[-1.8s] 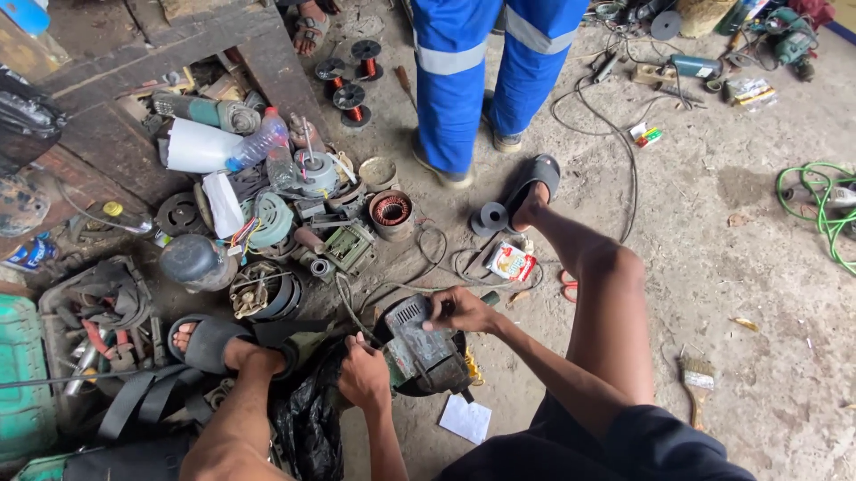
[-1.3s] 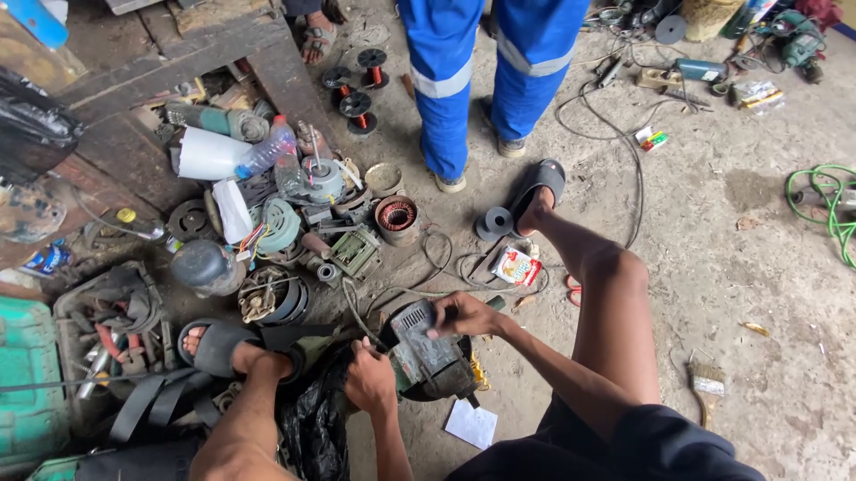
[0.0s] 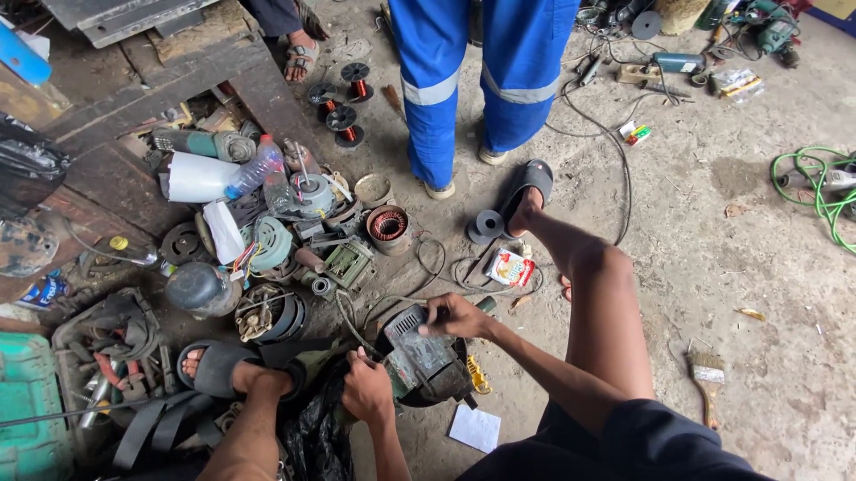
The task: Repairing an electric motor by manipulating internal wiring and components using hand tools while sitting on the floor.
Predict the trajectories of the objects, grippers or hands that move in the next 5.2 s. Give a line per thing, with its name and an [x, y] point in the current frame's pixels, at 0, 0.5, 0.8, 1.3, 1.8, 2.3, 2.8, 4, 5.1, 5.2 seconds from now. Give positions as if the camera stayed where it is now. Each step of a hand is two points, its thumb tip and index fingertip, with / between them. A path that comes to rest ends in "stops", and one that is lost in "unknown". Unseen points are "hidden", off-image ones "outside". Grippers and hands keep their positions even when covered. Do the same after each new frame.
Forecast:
left hand: [283, 381]/[272, 382] [285, 376]/[275, 380] [282, 371]/[267, 378] [307, 367]/[290, 373] [356, 337]/[356, 351] [357, 342]/[356, 356] [358, 352]/[358, 365] [358, 353]/[359, 365] [355, 353]/[361, 375] [354, 354]/[361, 376]
right hand: [425, 339]/[434, 333] [425, 334]/[431, 327] [424, 329]/[428, 323] [423, 330]/[425, 323] [420, 324]/[424, 318] [419, 327]/[424, 323] [420, 329]/[424, 325] stops

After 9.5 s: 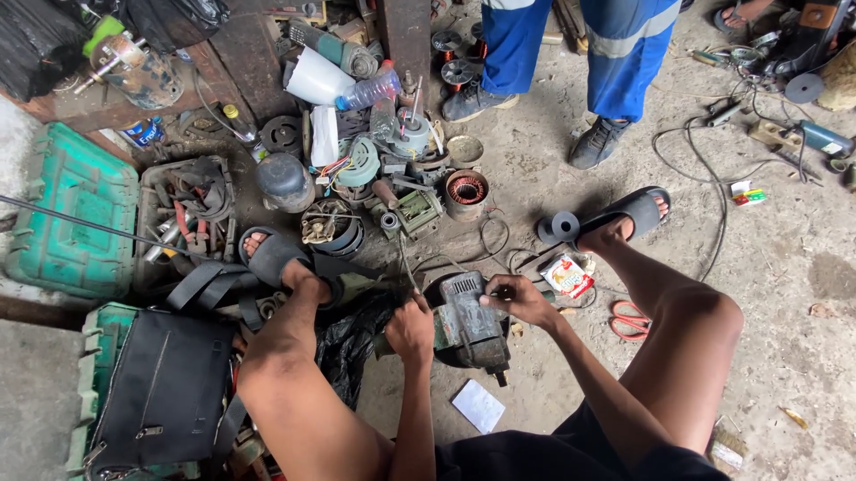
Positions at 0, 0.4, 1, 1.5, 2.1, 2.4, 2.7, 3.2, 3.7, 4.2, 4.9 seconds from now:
left hand: [414, 295]/[419, 317] [415, 296]/[419, 319] [417, 297]/[420, 320] [416, 296]/[418, 320] [417, 297]/[420, 323] [415, 297]/[421, 325] [414, 297]/[419, 325] [415, 292]/[421, 320] [384, 279]/[383, 298] [412, 278]/[409, 303] [408, 301]/[405, 326]
right hand: [479, 300]/[485, 298] [482, 296]/[485, 294] [482, 297]/[488, 294] [482, 295]/[487, 294] [481, 303]/[486, 302] [483, 302]/[488, 300] [483, 297]/[487, 296] [482, 291]/[487, 290] [485, 283]/[491, 284] [477, 292]/[486, 291] [474, 306]/[481, 305]

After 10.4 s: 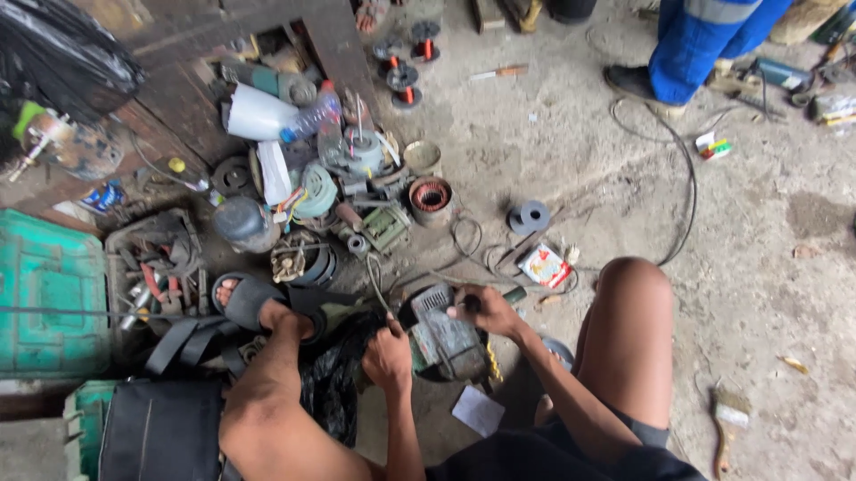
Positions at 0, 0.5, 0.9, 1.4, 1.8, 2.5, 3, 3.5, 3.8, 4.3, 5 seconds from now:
black-handled screwdriver: [472, 303] [469, 301] [465, 292] [465, 291] [466, 295] [469, 298] [470, 299] [470, 301] [468, 300] [581, 95] [469, 285]
right hand: [449, 310]/[456, 305] [448, 312]/[454, 306] [447, 301]/[453, 300] [446, 301]/[454, 298] [445, 312]/[453, 306] [448, 313]/[455, 308] [450, 315]/[458, 311] [451, 319]/[456, 314] [446, 309]/[457, 306] [603, 80]/[673, 6] [453, 301]/[457, 293]

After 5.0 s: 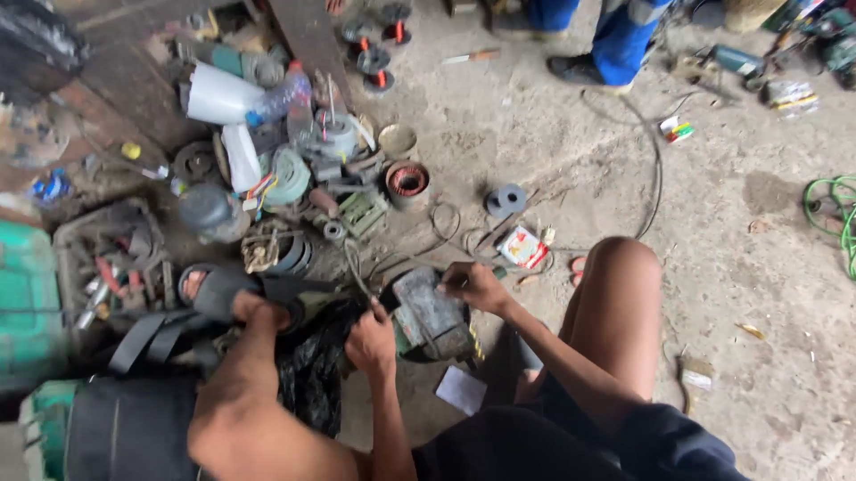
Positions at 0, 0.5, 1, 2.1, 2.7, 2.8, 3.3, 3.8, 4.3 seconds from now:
right hand: [442, 296]/[445, 288] [437, 289]/[447, 285] [440, 298]/[447, 296] [437, 308]/[446, 306] [434, 304]/[443, 301] [433, 311]/[441, 305] [435, 307]/[443, 302] [436, 309]/[444, 305] [436, 316]/[444, 309]

